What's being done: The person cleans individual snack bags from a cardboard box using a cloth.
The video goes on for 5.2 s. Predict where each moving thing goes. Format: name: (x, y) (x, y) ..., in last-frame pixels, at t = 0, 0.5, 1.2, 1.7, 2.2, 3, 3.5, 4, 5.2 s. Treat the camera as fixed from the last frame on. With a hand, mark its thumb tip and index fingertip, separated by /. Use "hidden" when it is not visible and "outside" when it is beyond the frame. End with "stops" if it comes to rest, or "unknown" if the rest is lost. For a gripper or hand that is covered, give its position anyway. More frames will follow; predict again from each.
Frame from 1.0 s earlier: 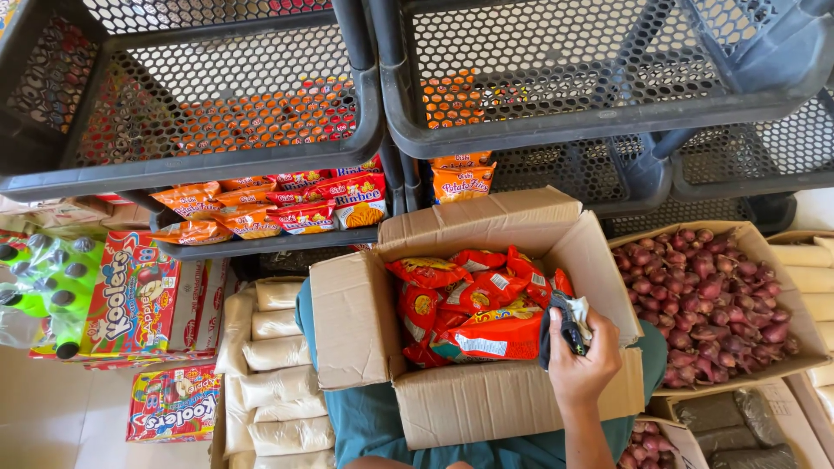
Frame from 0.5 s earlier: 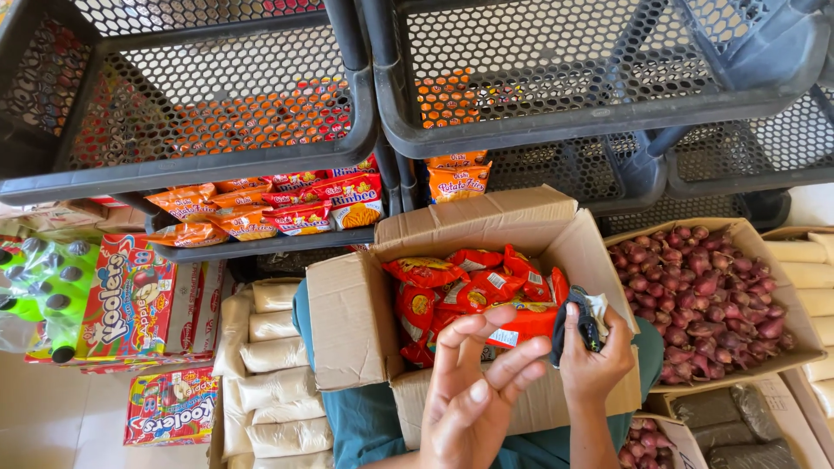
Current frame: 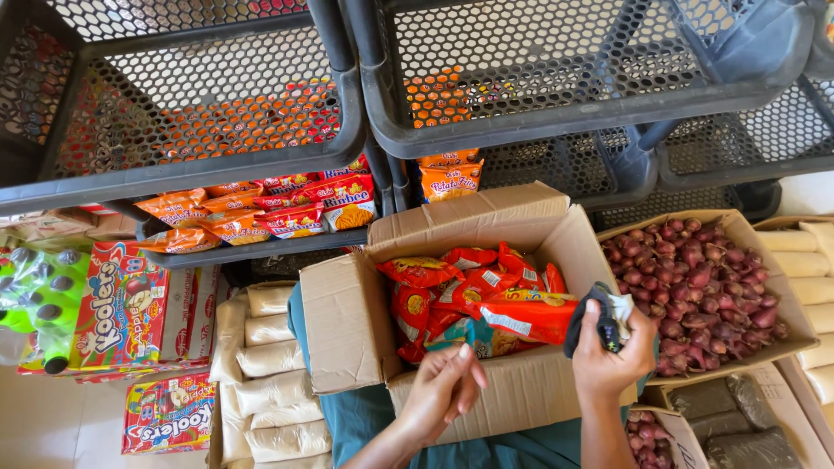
red Spicy Seafood Curls snack bag: (532, 317) (486, 332) (526, 332) (510, 359) (517, 302) (482, 328) (512, 319) (488, 302) (503, 341)
black and white cleaning cloth: (599, 319) (538, 366) (568, 378) (474, 419) (451, 325) (517, 306) (573, 304) (544, 317) (538, 303)
left hand: (452, 351)/(478, 373) (448, 312)/(492, 321) (472, 347)/(485, 335) (456, 356)/(476, 358) (447, 321)/(474, 310) (495, 361)/(488, 308) (479, 363)/(469, 289) (460, 309)/(461, 287) (492, 339)/(506, 326)
right hand: (589, 302)/(617, 306) (524, 368)/(540, 359) (458, 393)/(457, 361) (448, 419)/(432, 395) (440, 358)/(448, 321) (509, 309)/(522, 285) (576, 281)/(570, 272) (572, 290)/(564, 285) (525, 302)/(544, 299)

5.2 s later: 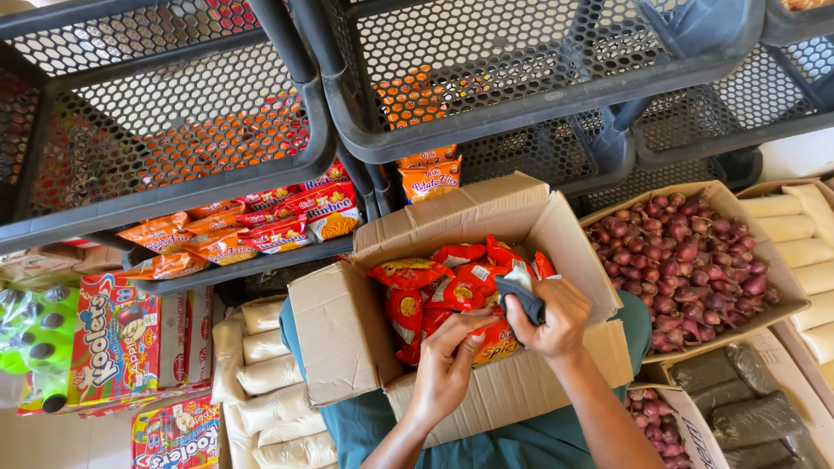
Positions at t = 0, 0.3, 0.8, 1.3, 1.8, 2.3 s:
red Spicy Seafood Curls snack bag: (491, 336) (499, 340) (498, 345) (458, 296) (455, 290) (451, 305)
black and white cleaning cloth: (521, 294) (530, 291) (523, 274) (488, 290) (470, 305) (493, 322)
left hand: (480, 335)/(493, 320) (499, 357)/(498, 314) (489, 338)/(501, 309) (436, 314)/(447, 290) (432, 314)/(432, 277) (410, 321)/(410, 278)
right hand: (508, 295)/(528, 290) (523, 288)/(537, 278) (518, 283)/(529, 269) (490, 309)/(499, 280) (466, 319)/(469, 293) (503, 296)/(486, 293)

